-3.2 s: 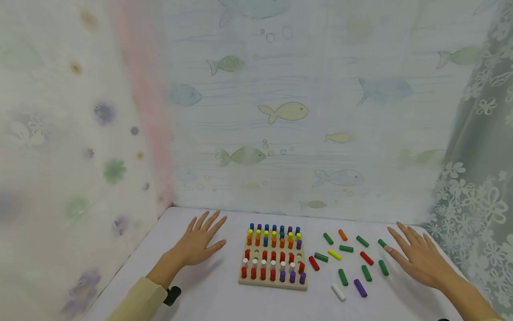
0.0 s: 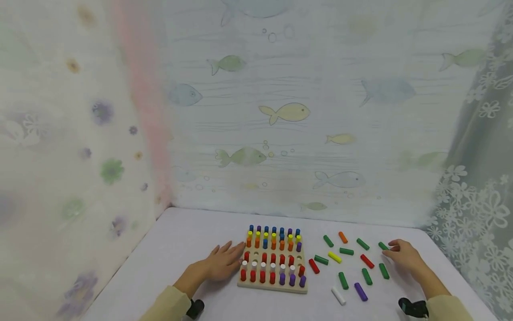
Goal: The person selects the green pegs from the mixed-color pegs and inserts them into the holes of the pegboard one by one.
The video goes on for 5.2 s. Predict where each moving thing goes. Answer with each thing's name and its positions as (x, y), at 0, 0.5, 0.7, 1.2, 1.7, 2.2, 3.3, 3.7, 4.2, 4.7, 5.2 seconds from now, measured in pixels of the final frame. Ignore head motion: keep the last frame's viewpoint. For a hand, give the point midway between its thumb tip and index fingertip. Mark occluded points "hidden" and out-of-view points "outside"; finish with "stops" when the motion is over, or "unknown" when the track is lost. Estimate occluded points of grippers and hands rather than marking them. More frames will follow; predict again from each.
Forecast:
green wooden peg: (384, 247) (381, 248) (381, 247) (380, 248) (374, 245) (370, 245) (351, 246) (345, 248) (339, 246) (327, 247) (316, 249)
right hand: (384, 249) (381, 251) (381, 251) (380, 249) (374, 243) (368, 242) (350, 242) (346, 242) (338, 241) (325, 242) (314, 246)

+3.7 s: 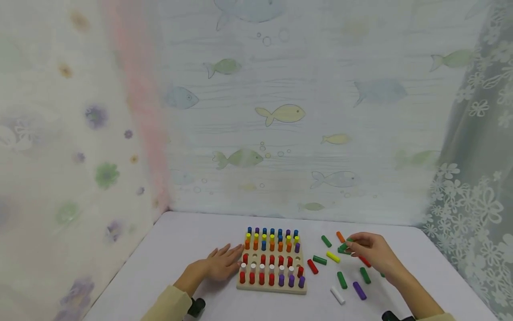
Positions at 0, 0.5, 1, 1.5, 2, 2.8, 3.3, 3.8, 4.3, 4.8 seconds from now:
green wooden peg: (343, 247) (338, 246) (325, 246) (315, 249) (307, 250) (291, 248) (282, 248) (274, 246) (265, 248) (261, 259)
right hand: (344, 242) (337, 240) (324, 241) (313, 246) (305, 245) (288, 243) (279, 243) (273, 242) (264, 243) (259, 253)

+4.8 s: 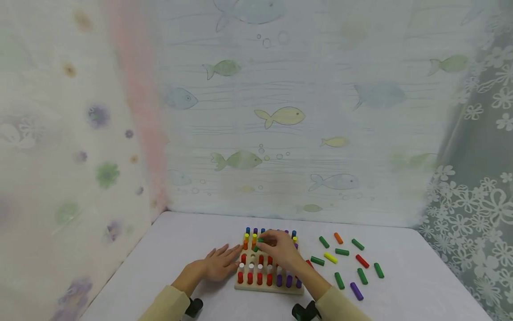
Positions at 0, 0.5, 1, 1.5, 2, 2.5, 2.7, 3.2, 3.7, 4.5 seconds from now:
green wooden peg: (256, 246) (253, 246) (249, 249) (248, 251) stops
right hand: (255, 241) (250, 242) (246, 244) (243, 248) (242, 249) (241, 250) (241, 250) (241, 252) (248, 252) (273, 246)

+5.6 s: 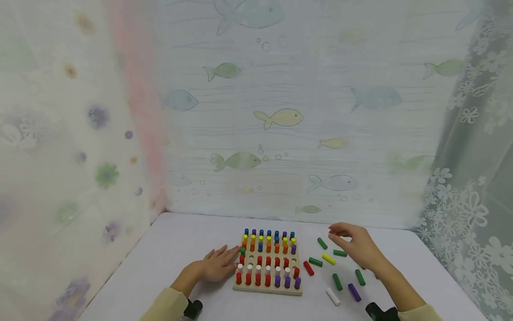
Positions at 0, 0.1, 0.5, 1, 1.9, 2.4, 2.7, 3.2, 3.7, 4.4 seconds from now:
right hand: (326, 233) (329, 233) (343, 232) (356, 232) (358, 239) (355, 243) (354, 246) (352, 248) (354, 245) (351, 239)

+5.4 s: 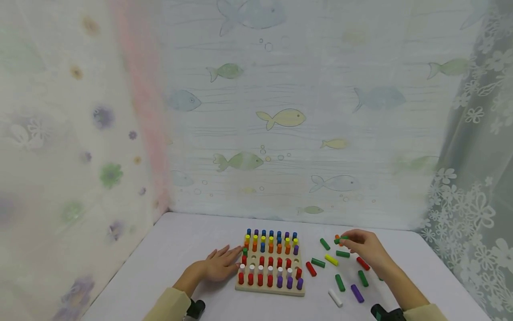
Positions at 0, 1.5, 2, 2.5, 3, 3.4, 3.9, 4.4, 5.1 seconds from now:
green wooden peg: (340, 241) (301, 237) (288, 242) (277, 248) (270, 249) (265, 248) (259, 249) (256, 251) (255, 252)
right hand: (338, 239) (299, 234) (286, 240) (274, 247) (268, 247) (264, 247) (256, 246) (253, 247) (251, 250)

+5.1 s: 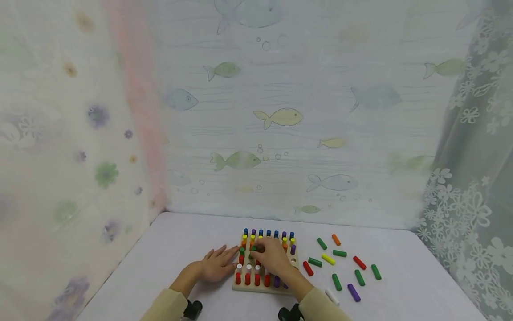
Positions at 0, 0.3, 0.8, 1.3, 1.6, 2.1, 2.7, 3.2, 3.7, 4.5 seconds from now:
right hand: (248, 250) (248, 251) (247, 249) (245, 250) (245, 250) (255, 250) (271, 250) (292, 246) (315, 243) (356, 242)

